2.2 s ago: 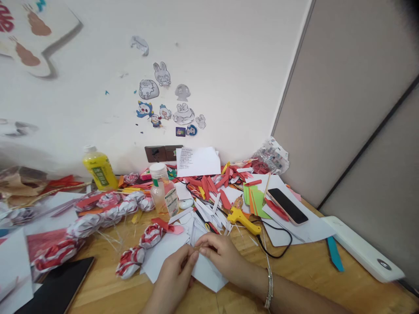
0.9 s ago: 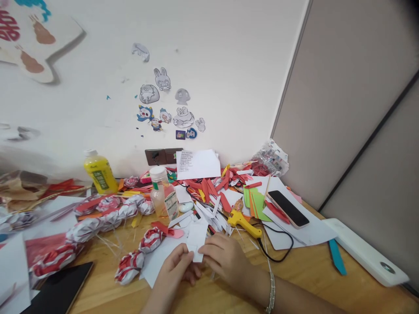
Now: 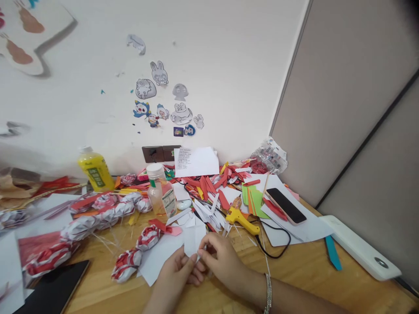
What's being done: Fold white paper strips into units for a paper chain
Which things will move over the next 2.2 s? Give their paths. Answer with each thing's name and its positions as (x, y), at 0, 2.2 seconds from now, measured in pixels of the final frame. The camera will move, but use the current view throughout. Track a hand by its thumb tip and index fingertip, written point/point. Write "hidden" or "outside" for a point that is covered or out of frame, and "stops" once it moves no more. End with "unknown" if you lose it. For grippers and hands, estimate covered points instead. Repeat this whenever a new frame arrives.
right hand: (202, 254)/(200, 252) (213, 229)/(208, 227)

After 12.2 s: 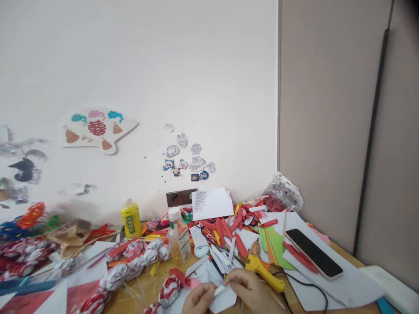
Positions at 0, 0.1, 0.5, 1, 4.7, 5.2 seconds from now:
white paper strip: (223, 298) (223, 301) (223, 300) (225, 308) (220, 284) (218, 290)
right hand: (233, 286)/(224, 288) (230, 288)/(223, 286) (228, 288)/(225, 297) (226, 298)/(223, 304) (231, 287)/(228, 288) (224, 288)/(222, 287)

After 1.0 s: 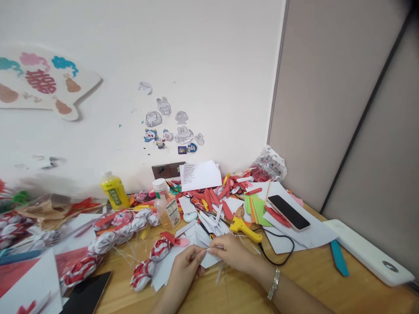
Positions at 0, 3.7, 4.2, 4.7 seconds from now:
white paper strip: (209, 258) (205, 241) (203, 246) (204, 247)
right hand: (210, 251)/(208, 255) (215, 242)/(213, 243) (209, 244)/(207, 243) (210, 244)/(206, 245)

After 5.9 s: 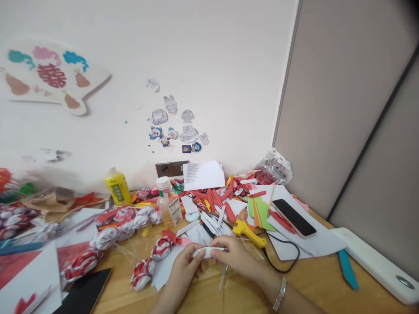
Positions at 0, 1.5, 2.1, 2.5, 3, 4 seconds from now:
left hand: (206, 249)/(207, 254) (210, 251)/(209, 259) (209, 248)/(206, 253) (210, 250)/(207, 250) (207, 250)/(206, 247) (202, 244)/(204, 246)
right hand: (212, 252)/(209, 254) (210, 249)/(210, 258) (266, 207)/(266, 198) (231, 221)/(231, 211) (210, 249)/(207, 249) unknown

